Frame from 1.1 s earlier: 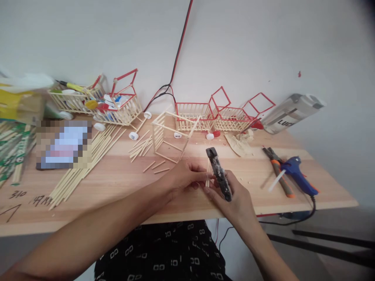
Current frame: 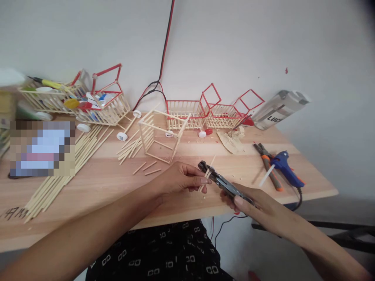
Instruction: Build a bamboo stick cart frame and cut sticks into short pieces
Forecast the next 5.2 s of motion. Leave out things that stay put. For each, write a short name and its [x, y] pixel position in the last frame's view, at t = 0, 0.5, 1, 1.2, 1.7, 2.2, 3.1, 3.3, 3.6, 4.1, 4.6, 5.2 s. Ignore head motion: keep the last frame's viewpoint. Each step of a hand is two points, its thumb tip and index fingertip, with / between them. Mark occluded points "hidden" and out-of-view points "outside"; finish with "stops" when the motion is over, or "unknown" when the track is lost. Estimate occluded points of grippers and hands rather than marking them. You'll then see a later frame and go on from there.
left hand: [212, 182]/[212, 186] [210, 183]/[209, 185] [210, 185]/[208, 186] [209, 184]/[207, 187] [211, 187]/[207, 187] [211, 187]/[208, 188] [207, 184]/[205, 186] [207, 184]/[204, 186] [206, 182]/[204, 186] [207, 183]/[204, 186] [203, 179]/[204, 184] [200, 177]/[201, 184]
right hand: [231, 199]/[228, 205] [229, 200]/[225, 202] [227, 200]/[236, 210] [227, 200]/[235, 209] [228, 197]/[233, 210] [226, 199]/[235, 211] [222, 196]/[229, 207] [222, 196]/[228, 207] [221, 195]/[228, 207] [224, 196]/[234, 210] [227, 194]/[236, 212] [222, 196]/[229, 202]

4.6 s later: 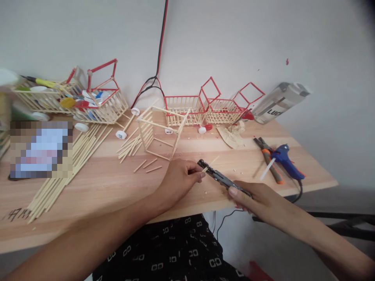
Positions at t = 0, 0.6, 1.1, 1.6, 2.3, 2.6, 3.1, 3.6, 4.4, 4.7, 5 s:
black cutting pliers: [224, 180] [223, 179] [234, 183] [215, 169] [214, 169] [231, 160] [235, 185] [229, 181] [228, 183] [234, 189] [229, 183]
medium bamboo stick: [207, 168] [207, 164] [202, 165] [201, 167] [203, 167] [201, 162] [210, 163] [210, 169] [210, 172] stops
short bamboo stick: hidden hidden [197, 174] [198, 177] [201, 176] [198, 172] [205, 175] [205, 178] stops
left hand: [204, 175]/[205, 180] [202, 173]/[202, 180] [207, 170]/[203, 175] [209, 171]/[206, 175] [211, 171]/[206, 175] [210, 169]/[206, 173] [214, 174]/[213, 177] [214, 180]/[211, 179] stops
right hand: [228, 189]/[238, 206] [224, 191]/[231, 197] [236, 189]/[234, 200] [199, 185]/[209, 170] [199, 179]/[209, 171] [215, 178]/[216, 171] [239, 194]/[228, 197] [234, 194]/[232, 200] [235, 195]/[244, 208] [240, 191]/[239, 210] [235, 194]/[245, 210]

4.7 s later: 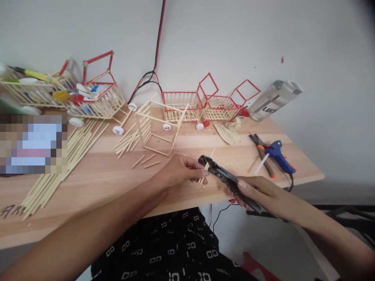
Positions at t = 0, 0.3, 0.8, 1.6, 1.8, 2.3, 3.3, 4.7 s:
black cutting pliers: [230, 182] [225, 176] [226, 178] [227, 178] [226, 178] [224, 178] [218, 174] [216, 173]
left hand: [211, 175]/[208, 175] [211, 175]/[209, 176] [211, 175]/[208, 176] [211, 175]/[210, 176] [211, 175]/[209, 178] [213, 175]/[207, 177] [208, 173]/[204, 175] [202, 173]/[201, 178]
right hand: [236, 182]/[235, 201] [232, 186]/[240, 201] [231, 189]/[238, 197] [230, 190]/[238, 197] [230, 188]/[238, 199] [229, 187]/[241, 201] [221, 184]/[239, 195] [219, 183]/[228, 194]

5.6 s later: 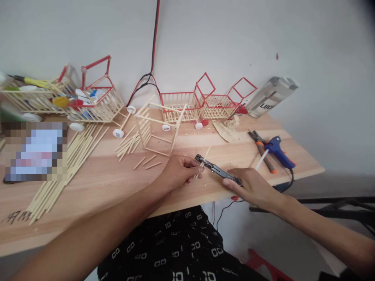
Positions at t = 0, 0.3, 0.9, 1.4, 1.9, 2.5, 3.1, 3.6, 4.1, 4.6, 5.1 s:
black cutting pliers: [218, 170] [217, 171] [231, 151] [235, 109] [238, 111] [245, 111] [240, 111] [237, 112] [235, 112] [233, 112] [231, 113]
medium bamboo stick: [203, 162] [202, 163] [204, 178] [204, 168] hidden hidden [210, 161] [208, 162] [203, 160] hidden hidden
short bamboo stick: [198, 172] [198, 172] [202, 177] [203, 168] hidden hidden [209, 161] [206, 162] [202, 160] [184, 160] [167, 160]
short bamboo offcut: hidden hidden [196, 152] [196, 152] [200, 152] [204, 153] [205, 161] [203, 161] [200, 159] [199, 169] [199, 169]
left hand: [204, 169]/[203, 174] [203, 170]/[202, 174] [210, 176]/[207, 180] [210, 169]/[207, 171] [197, 158]/[198, 159] [203, 155]/[203, 158] [214, 162]/[208, 163] [210, 163]/[207, 164] [204, 164]/[204, 164] [158, 162]/[158, 161] [155, 162]/[156, 163]
right hand: [221, 180]/[233, 188] [220, 179]/[232, 189] [235, 152]/[241, 174] [247, 110]/[219, 125] [246, 114]/[222, 123] [255, 112]/[227, 121] [249, 113]/[222, 123] [244, 113]/[220, 124] unknown

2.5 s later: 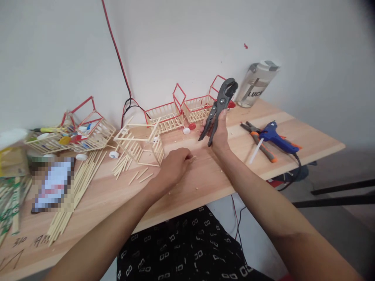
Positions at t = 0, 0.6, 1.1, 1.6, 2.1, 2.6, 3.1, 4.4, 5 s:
black cutting pliers: [218, 110] [213, 111] [211, 112] [209, 113] [207, 114] [204, 115] [204, 117] [201, 117] [200, 117]
short bamboo stick: hidden [191, 165] [189, 166] [185, 166] [170, 169] [156, 171] [143, 174] stops
short bamboo offcut: [193, 157] [192, 165] [191, 166] [189, 164] [191, 174] stops
left hand: [190, 160]/[192, 162] [196, 166]/[193, 168] [194, 167]/[193, 168] [189, 169]/[189, 169] [145, 175]/[147, 174] [146, 175]/[148, 176] [136, 175]/[140, 177] [143, 175]/[146, 177] [139, 177]/[144, 176]
right hand: [226, 109]/[206, 123] [220, 111]/[201, 126] [217, 112]/[200, 127] unknown

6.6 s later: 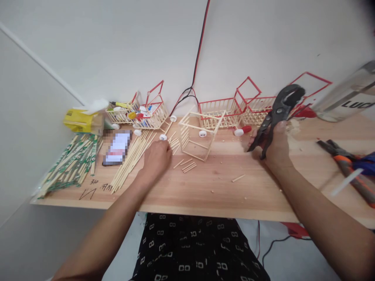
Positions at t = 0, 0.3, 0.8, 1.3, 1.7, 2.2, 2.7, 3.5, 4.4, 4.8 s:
long bamboo stick: hidden hidden hidden hidden hidden [140, 154] [129, 165] [209, 198] [217, 177] [217, 177]
left hand: [168, 150]/[169, 153] [163, 149]/[163, 149] [137, 156]/[137, 159] [136, 155]/[135, 156] [126, 157]/[129, 157] [138, 162]/[135, 165] [130, 160]/[129, 163] [176, 191]/[178, 195] [175, 165]/[175, 162] [170, 163]/[172, 166]

